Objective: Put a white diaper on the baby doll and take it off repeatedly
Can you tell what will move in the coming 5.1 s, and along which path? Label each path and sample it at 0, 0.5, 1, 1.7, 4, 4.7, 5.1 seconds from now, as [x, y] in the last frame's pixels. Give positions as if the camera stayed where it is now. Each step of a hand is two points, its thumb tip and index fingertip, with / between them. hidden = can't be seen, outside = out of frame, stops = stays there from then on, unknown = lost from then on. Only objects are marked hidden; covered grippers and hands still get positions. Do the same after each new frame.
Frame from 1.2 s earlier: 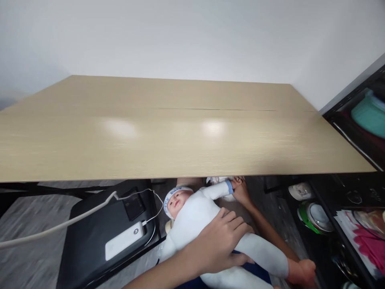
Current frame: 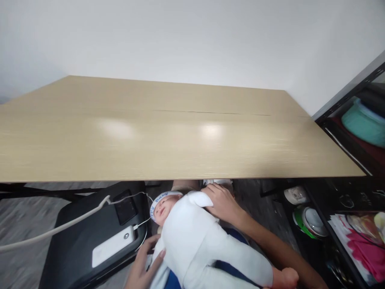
baby doll in white outfit: [191, 237] [201, 239] [207, 165] [204, 138] [205, 102] stops
white diaper: [218, 183] [218, 183] [218, 183] [218, 183] [218, 183] [229, 229] [214, 188]
left hand: [163, 245]/[160, 236] [166, 249]/[156, 219] [179, 161]/[180, 144] [181, 133]/[177, 128] unknown
right hand: [206, 201]/[202, 198] [219, 197]/[210, 186] [234, 147]/[234, 146] [229, 132]/[230, 130] unknown

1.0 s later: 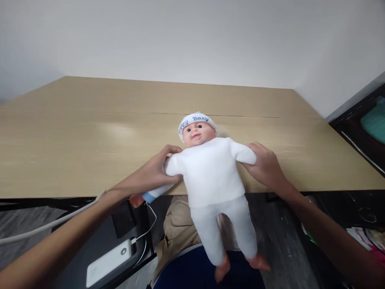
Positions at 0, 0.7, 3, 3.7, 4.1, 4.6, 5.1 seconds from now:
baby doll in white outfit: [214, 183] [209, 146] [209, 106] stops
white diaper: [228, 205] [228, 205] [228, 205] [244, 271] [223, 212] [218, 214] [213, 191]
left hand: [181, 175]/[182, 154] [183, 140]/[179, 133] unknown
right hand: [243, 158]/[243, 156] [236, 138]/[237, 136] unknown

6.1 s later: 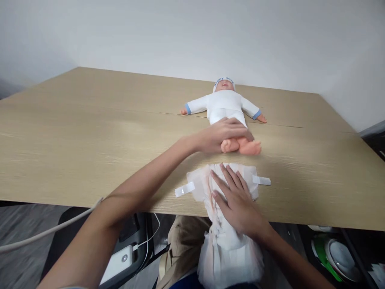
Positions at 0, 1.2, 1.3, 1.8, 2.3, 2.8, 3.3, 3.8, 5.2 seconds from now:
baby doll in white outfit: [227, 111] [224, 100] [224, 100] [228, 107] [226, 109] [223, 117] stops
white diaper: [227, 221] [224, 149] [223, 143] [223, 143] [223, 143] [224, 141] [226, 115] [222, 121] [222, 139]
left hand: [241, 146]/[250, 145] [237, 117]/[245, 101] [238, 122]/[245, 108] [213, 148]/[217, 141] [200, 156]/[213, 153] [211, 156]/[213, 153] [214, 98]/[211, 103] [218, 96]/[207, 110] [242, 132]/[240, 121]

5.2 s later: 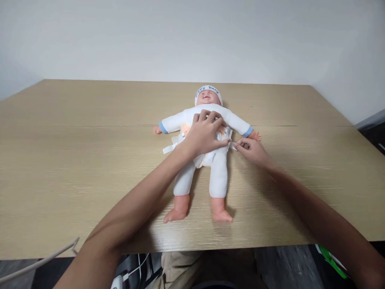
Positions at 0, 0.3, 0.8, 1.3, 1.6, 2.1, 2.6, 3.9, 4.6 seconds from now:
white diaper: [208, 151] [207, 149] [204, 152] [204, 151] [203, 144] [207, 146] [201, 149] [201, 143] [206, 147]
left hand: [229, 141]/[226, 129] [228, 141]/[226, 128] [227, 140]/[224, 128] [227, 139]/[226, 122] [185, 126]/[185, 123] [176, 146]/[171, 149] [172, 129]/[171, 140] [192, 171]/[193, 172] [202, 166]/[195, 168]
right hand: [234, 143]/[238, 149] [233, 132]/[239, 139] [220, 128]/[223, 132] [227, 146]/[219, 129] [223, 139]/[218, 116] [185, 124]/[178, 117] [178, 136]/[188, 143] [203, 192]/[203, 196] [215, 170]/[214, 164]

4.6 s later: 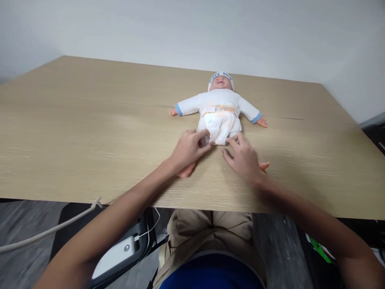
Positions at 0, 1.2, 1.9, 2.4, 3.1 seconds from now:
left hand: [213, 144]/[207, 145] [213, 140]/[209, 143] [215, 139]/[206, 134] [214, 141]/[209, 137] [210, 133]/[200, 131]
right hand: [223, 149]/[223, 145] [226, 147]/[232, 138] [220, 145]/[226, 138] [223, 143]/[227, 145] [221, 142]/[228, 149]

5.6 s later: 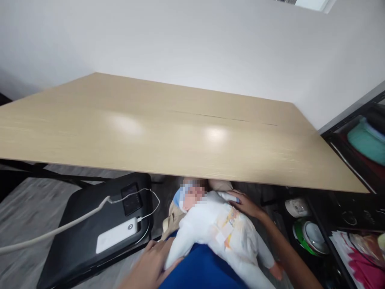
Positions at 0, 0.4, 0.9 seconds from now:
left hand: [178, 260]/[181, 245] [214, 229]/[217, 210] [234, 232]/[232, 229]
right hand: [229, 200]/[223, 194] [236, 210]/[230, 208] [236, 198]/[236, 205]

